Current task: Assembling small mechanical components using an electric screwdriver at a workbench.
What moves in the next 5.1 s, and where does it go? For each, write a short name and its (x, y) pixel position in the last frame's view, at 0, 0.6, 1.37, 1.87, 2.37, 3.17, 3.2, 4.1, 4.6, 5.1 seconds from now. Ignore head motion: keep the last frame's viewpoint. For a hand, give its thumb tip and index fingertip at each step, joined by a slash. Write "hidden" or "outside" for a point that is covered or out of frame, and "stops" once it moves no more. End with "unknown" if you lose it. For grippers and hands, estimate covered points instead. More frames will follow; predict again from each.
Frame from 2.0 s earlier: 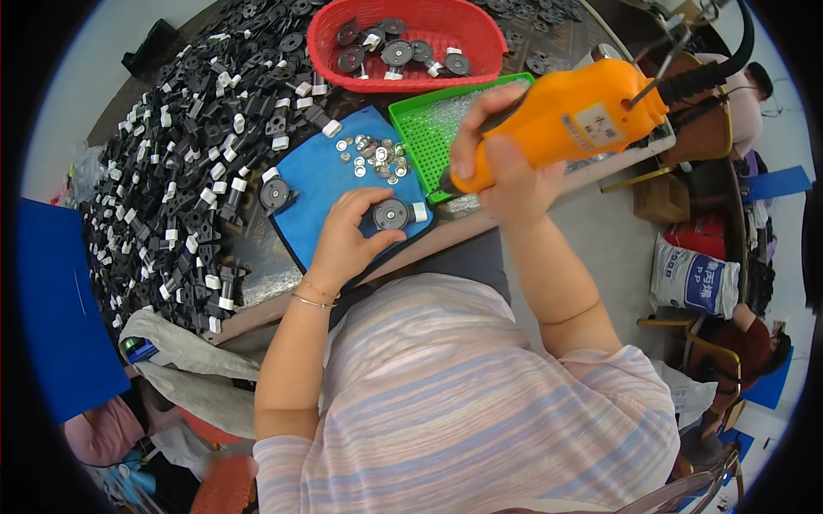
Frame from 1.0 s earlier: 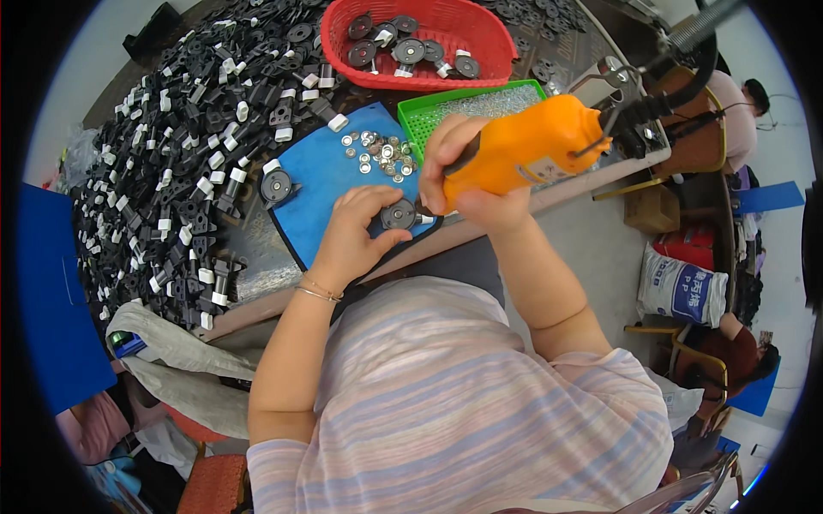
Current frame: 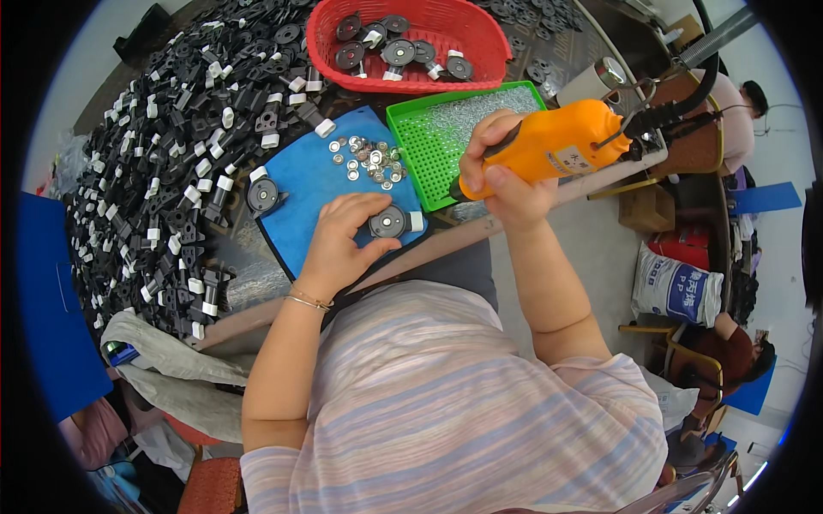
orange electric screwdriver: (550, 146) (544, 146) (483, 161) (446, 160) (514, 169) (547, 122) (547, 123) (514, 128) (376, 142) (433, 104)
black wheel assembly with white tip: (262, 193) (262, 193) (262, 193) (262, 193) (262, 193) (340, 214) (341, 214) (341, 211) (334, 220) (341, 215)
left hand: (394, 247)/(388, 203) (395, 246)/(387, 203) (395, 246)/(388, 205) (396, 242)/(386, 210) (398, 243)/(390, 194) (349, 228)/(333, 194) (349, 229)/(332, 194) (358, 226)/(335, 191) (361, 226)/(341, 193) (360, 224)/(341, 195)
right hand: (486, 174)/(487, 135) (483, 169)/(484, 135) (389, 214)/(390, 169) (363, 225)/(366, 195) (458, 264)/(419, 206) (487, 130)/(503, 98) (486, 130)/(502, 98) (409, 174)/(413, 120) (309, 211)/(308, 161) (356, 182)/(341, 119)

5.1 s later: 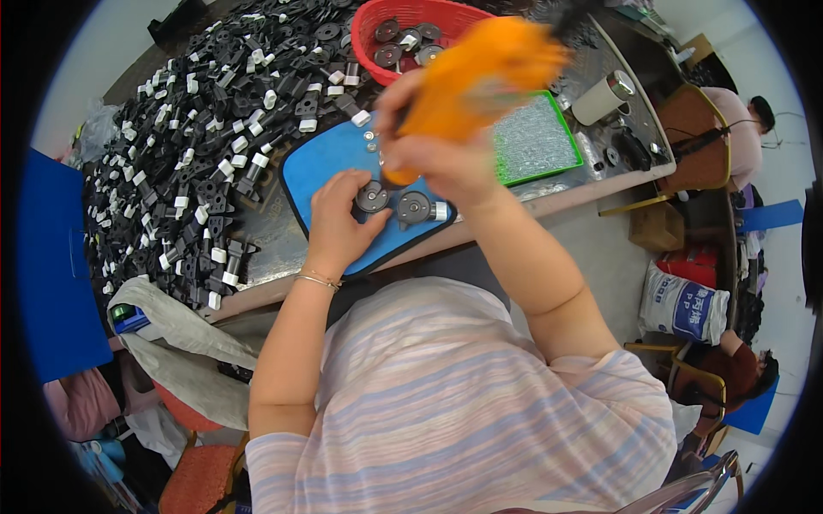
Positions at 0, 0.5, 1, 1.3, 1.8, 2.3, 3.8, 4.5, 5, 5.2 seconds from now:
orange electric screwdriver: (473, 90) (572, 119) (563, 112) (581, 115) (406, 96) (386, 97) (577, 167) (545, 173) (547, 177) (530, 156)
left hand: (386, 212)/(371, 182) (380, 215)/(366, 179) (379, 215)/(366, 179) (382, 215)/(366, 180) (389, 213)/(374, 182) (388, 216)/(374, 180) (302, 71)/(267, 31) (240, 133)/(220, 113) (265, 112)/(241, 71) (260, 120)/(234, 84)
right hand: (403, 150)/(395, 96) (523, 123)/(533, 96) (512, 121)/(522, 96) (511, 123)/(515, 88) (341, 145)/(339, 109) (330, 151)/(330, 114) (540, 196)/(538, 153) (499, 195)/(505, 153) (501, 192)/(512, 154) (493, 175)/(498, 139)

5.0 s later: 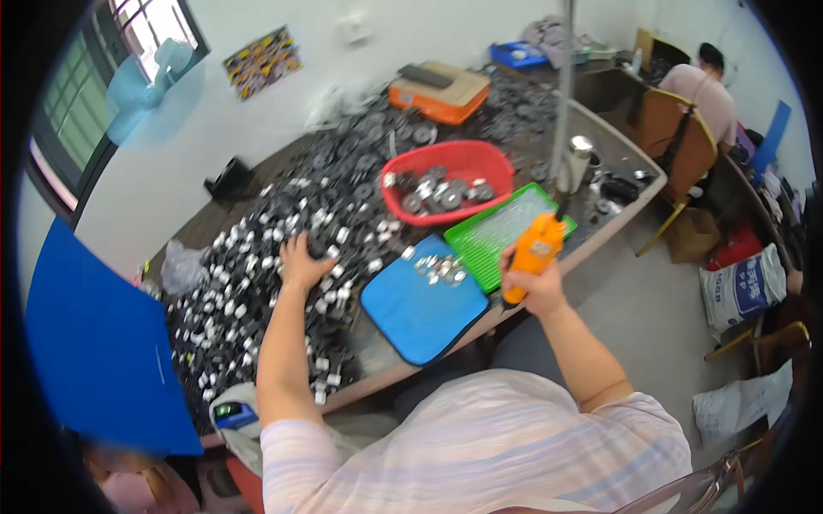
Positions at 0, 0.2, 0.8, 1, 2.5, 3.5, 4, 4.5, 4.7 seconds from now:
orange electric screwdriver: (534, 254) (518, 246) (517, 227) (515, 227) (530, 216) stops
black bracket with white tip: hidden hidden hidden hidden (391, 343) (365, 341) (375, 325) (369, 326) (379, 317)
black bracket with white tip: hidden hidden hidden hidden (401, 295) (399, 284) (374, 303) (375, 284) (395, 286)
left hand: (333, 264)/(304, 233) (329, 270)/(301, 244) (315, 269)/(304, 248) (307, 271)/(296, 251) (400, 356)/(382, 341) (369, 349)/(363, 339) (366, 322)/(358, 311) (371, 336)/(364, 324) (375, 324)/(370, 314)
right hand: (506, 277)/(507, 249) (498, 268)/(495, 243) (506, 250)/(495, 227) (504, 248)/(494, 226) (444, 305)/(430, 296) (398, 294)/(392, 284) (398, 289)/(393, 277) (398, 289)/(394, 281) (422, 291)/(414, 289)

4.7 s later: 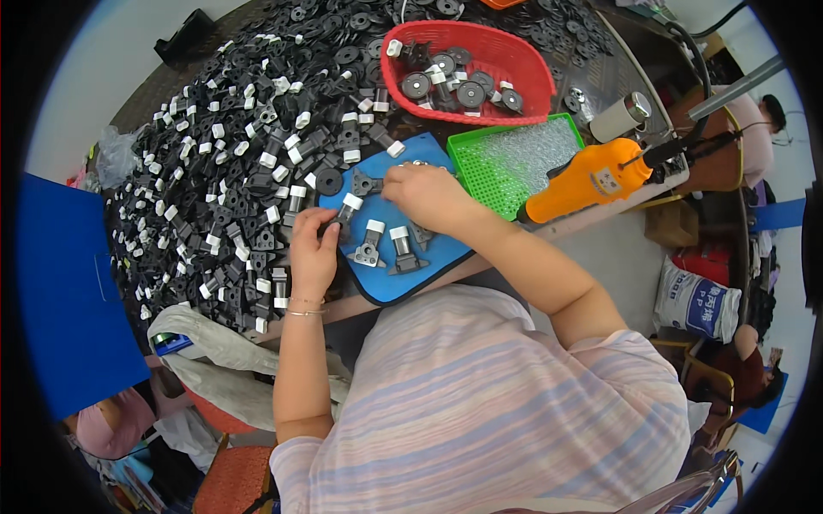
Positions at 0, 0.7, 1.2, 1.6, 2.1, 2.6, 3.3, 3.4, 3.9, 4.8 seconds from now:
left hand: (336, 228)/(331, 213) (336, 240)/(327, 230) (339, 245)/(323, 230) (339, 262)/(327, 250) (339, 261)/(331, 252) (343, 260)/(332, 248) (349, 255)/(338, 246) (349, 255)/(338, 247) (349, 254)/(339, 248) (335, 252)/(326, 239)
right hand: (402, 197)/(393, 191) (444, 185)/(437, 178) (380, 182)/(376, 177) (388, 185)/(375, 181) (422, 167)/(411, 162) (397, 199)/(394, 193) (353, 230)/(353, 220) (352, 229)/(353, 220) (351, 227)/(351, 216) (365, 257)/(371, 247)

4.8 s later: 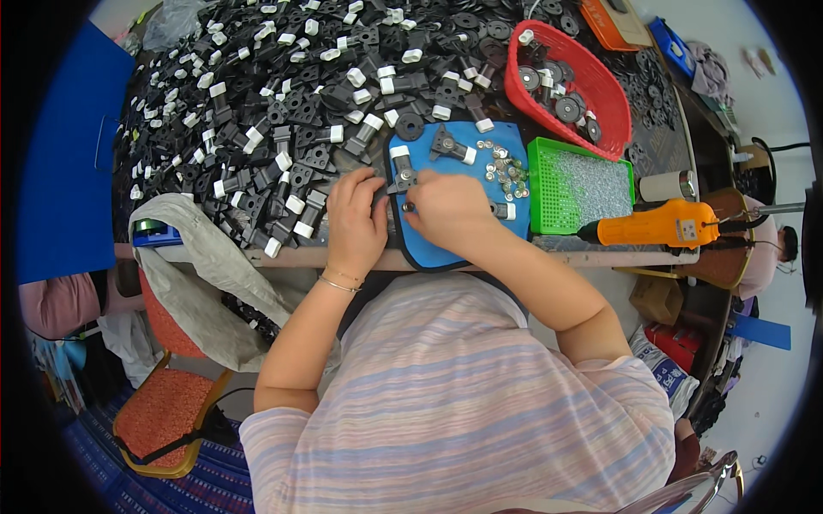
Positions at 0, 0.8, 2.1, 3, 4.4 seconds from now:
left hand: (382, 199)/(380, 182) (386, 203)/(382, 186) (450, 261)/(442, 236) (450, 239)/(442, 227) (438, 246)/(417, 207)
right hand: (410, 215)/(420, 208) (455, 214)/(461, 212) (475, 259)/(478, 249) (466, 262)/(472, 249) (473, 236)/(478, 226)

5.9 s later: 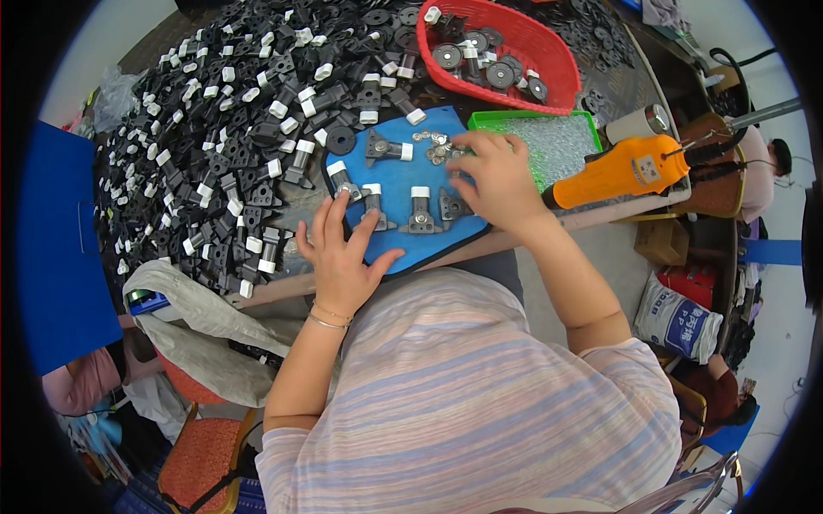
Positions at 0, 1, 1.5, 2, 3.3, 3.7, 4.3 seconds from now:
black bracket with white tip: hidden hidden hidden hidden (278, 226) (326, 235) (372, 244)
left hand: (400, 252)/(375, 217) (393, 247)/(370, 221) (391, 247)/(369, 223) (390, 246)/(369, 224) (287, 241)/(270, 228) (319, 246)/(311, 242) (366, 255)/(355, 242)
right hand: (458, 188)/(454, 172) (463, 208)/(464, 200) (465, 209)/(460, 198) (466, 211)/(458, 197) (425, 194)/(427, 177) (436, 189)/(441, 173) (399, 248)/(398, 232)

